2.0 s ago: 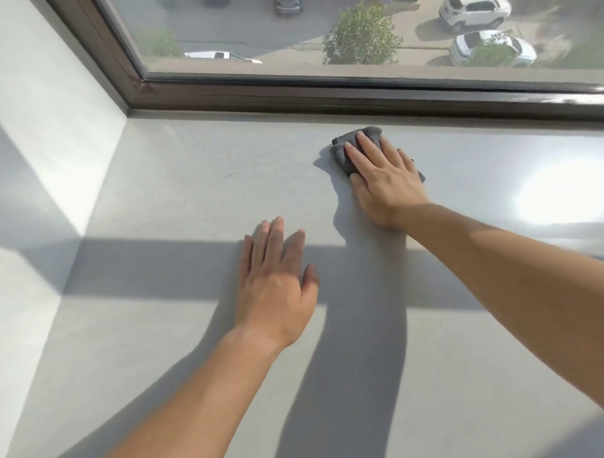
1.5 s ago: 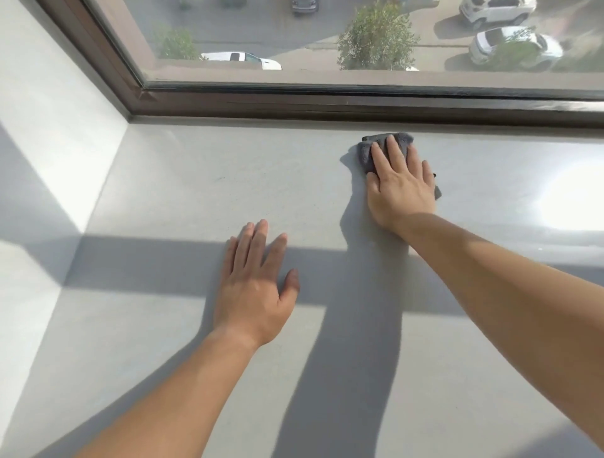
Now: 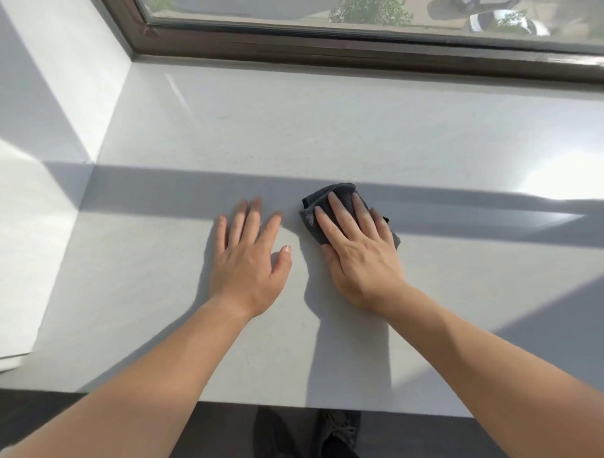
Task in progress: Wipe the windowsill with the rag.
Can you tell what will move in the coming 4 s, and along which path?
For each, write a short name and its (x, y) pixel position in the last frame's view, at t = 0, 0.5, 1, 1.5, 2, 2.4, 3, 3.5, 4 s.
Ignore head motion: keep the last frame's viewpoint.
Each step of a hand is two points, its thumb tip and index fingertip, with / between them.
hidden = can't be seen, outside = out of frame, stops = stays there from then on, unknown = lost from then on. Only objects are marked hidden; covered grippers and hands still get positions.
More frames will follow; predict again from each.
dark gray rag: (343, 215) (344, 237) (332, 275) (331, 321) (397, 322) (429, 291) (403, 226) (401, 213) (401, 195)
left hand: (283, 245)/(274, 211) (280, 238)/(273, 207) (267, 280)/(269, 246) (271, 279)/(273, 244) (307, 289)/(304, 255) (318, 279)/(310, 247) (339, 246)/(324, 212) (357, 252)/(338, 215) (363, 252)/(341, 220)
right hand: (327, 246)/(320, 211) (327, 269)/(323, 230) (320, 310)/(311, 270) (329, 357)/(313, 316) (385, 352)/(380, 309) (410, 316)/(409, 274) (382, 246)/(388, 210) (384, 239)/(382, 203) (389, 223)/(381, 192)

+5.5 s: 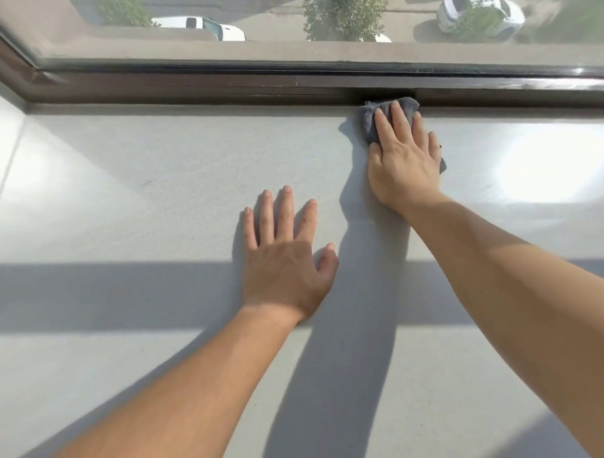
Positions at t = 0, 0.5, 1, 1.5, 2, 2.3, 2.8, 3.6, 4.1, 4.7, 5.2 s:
dark gray rag: (397, 128) (403, 150) (435, 153) (449, 154) (447, 175) (401, 241) (437, 245) (399, 381) (440, 377) (470, 358) (430, 168)
left hand: (325, 243)/(308, 198) (326, 242)/(306, 196) (350, 252)/(333, 213) (339, 269)/(313, 228) (328, 253)/(305, 215) (320, 270)/(300, 231) (326, 285)/(307, 244) (339, 312)/(329, 276) (353, 323)/(341, 277) (354, 297)/(337, 277) (380, 241)/(357, 204)
right hand: (376, 144)/(380, 110) (383, 173)/(381, 136) (426, 179)/(414, 144) (429, 180)/(425, 143) (425, 201)/(423, 162) (397, 275)/(381, 236) (417, 272)/(413, 231) (397, 425)/(379, 374) (424, 416)/(416, 363) (455, 402)/(443, 351) (408, 191)/(406, 155)

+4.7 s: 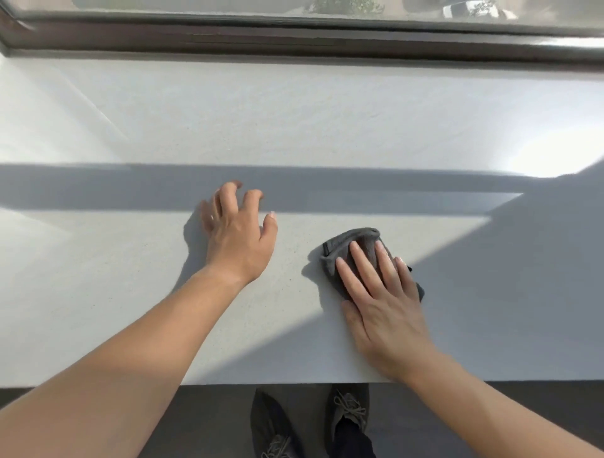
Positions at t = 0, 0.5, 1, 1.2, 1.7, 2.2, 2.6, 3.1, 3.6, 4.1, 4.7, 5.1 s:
dark gray rag: (363, 263) (346, 115) (334, 84) (362, 83) (342, 120) (355, 138) (361, 157) (383, 186) (400, 225) (387, 281) (412, 307) (418, 247)
left hand: (268, 212)/(259, 201) (296, 171)/(281, 143) (296, 174)/(279, 146) (296, 176)/(278, 149) (301, 177)/(283, 151) (303, 178)/(286, 152) (304, 183)/(286, 154) (295, 195)/(287, 163) (310, 251)/(302, 214) (314, 238)/(300, 202) (318, 233)/(298, 206) (341, 196)/(324, 170)
right hand: (348, 298)/(344, 260) (326, 134)/(327, 105) (328, 102)/(321, 78) (340, 96)/(344, 70) (332, 143)/(324, 114) (349, 163)/(338, 136) (355, 184)/(344, 154) (372, 211)/(365, 181) (381, 248)/(385, 214) (364, 312)/(367, 269) (407, 343)/(395, 301) (412, 281)/(399, 246)

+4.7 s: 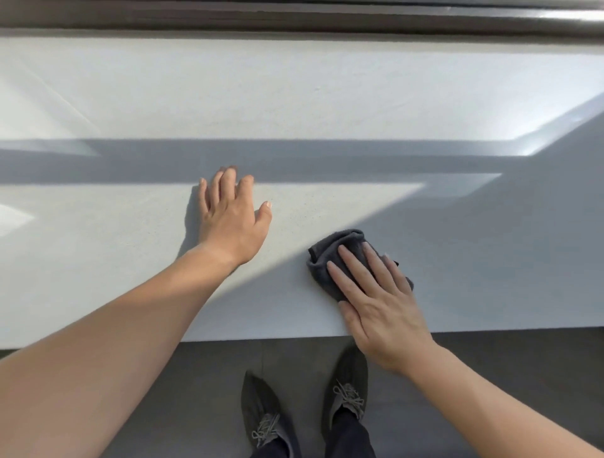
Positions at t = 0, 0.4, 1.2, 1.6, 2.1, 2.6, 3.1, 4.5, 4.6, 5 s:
dark gray rag: (351, 266) (359, 211) (347, 100) (324, 70) (378, 59) (397, 61) (380, 86) (400, 163) (411, 164) (426, 198)
left hand: (263, 200)/(246, 176) (285, 164)/(271, 141) (288, 126)/(274, 99) (294, 128)/(278, 102) (294, 132)/(279, 105) (317, 135)/(306, 116) (337, 150)/(325, 127) (326, 201)/(319, 169) (326, 201)/(318, 168) (315, 202)/(316, 174)
right hand: (346, 299)/(337, 262) (352, 243)/(343, 212) (340, 122)/(331, 94) (317, 90)/(309, 64) (364, 75)/(363, 50) (381, 77)/(383, 52) (371, 110)/(363, 82) (394, 190)/(383, 162) (395, 187)/(394, 156) (407, 224)/(406, 189)

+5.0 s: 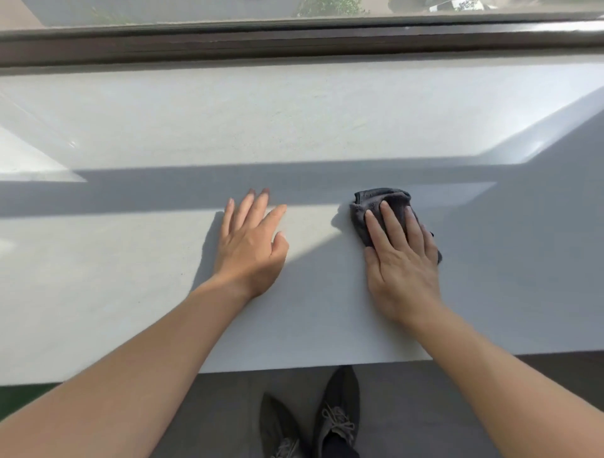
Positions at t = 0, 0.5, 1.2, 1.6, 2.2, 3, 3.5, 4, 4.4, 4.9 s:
dark gray rag: (390, 222) (374, 280) (431, 202) (409, 174) (404, 97) (430, 73) (427, 81) (418, 119) (429, 124) (425, 160)
left hand: (276, 230)/(280, 201) (281, 248)/(278, 209) (328, 217)/(318, 191) (331, 177)/(320, 154) (343, 157)/(330, 133) (349, 158)/(334, 134) (351, 157)/(334, 134) (366, 178)/(346, 157) (368, 176)/(347, 155) (371, 174)/(348, 153)
right hand: (371, 248)/(371, 212) (361, 314)/(355, 274) (413, 222)/(413, 189) (391, 197)/(388, 167) (384, 109)/(388, 84) (414, 86)/(416, 63) (410, 94)/(409, 70) (413, 140)/(401, 115) (418, 146)/(411, 119) (419, 185)/(407, 156)

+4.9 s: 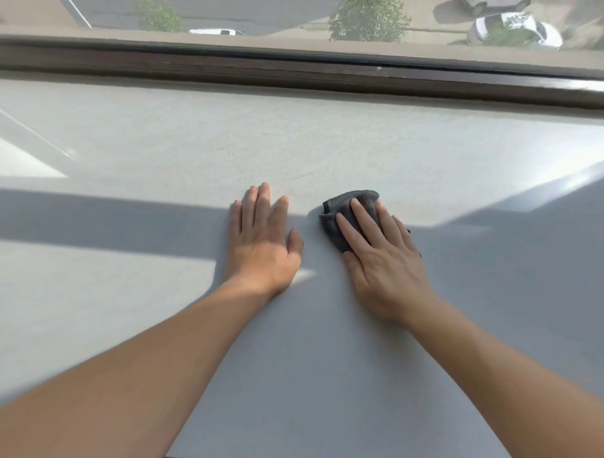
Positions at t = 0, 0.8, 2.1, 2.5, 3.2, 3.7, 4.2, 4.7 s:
dark gray rag: (361, 223) (371, 273) (357, 407) (395, 414) (469, 256) (467, 173) (414, 130) (444, 151)
left hand: (293, 231)/(281, 199) (297, 290)/(292, 247) (318, 333)/(322, 285) (320, 347)/(324, 289) (341, 293)/(330, 272) (374, 216)/(359, 189) (382, 221)/(358, 191) (384, 222)/(358, 192)
right hand: (348, 251)/(342, 214) (356, 301)/(353, 260) (338, 452)/(336, 397) outside/(374, 401) (441, 273)/(453, 235) (442, 191)/(448, 157) (399, 151)/(394, 121) (435, 175)/(425, 144)

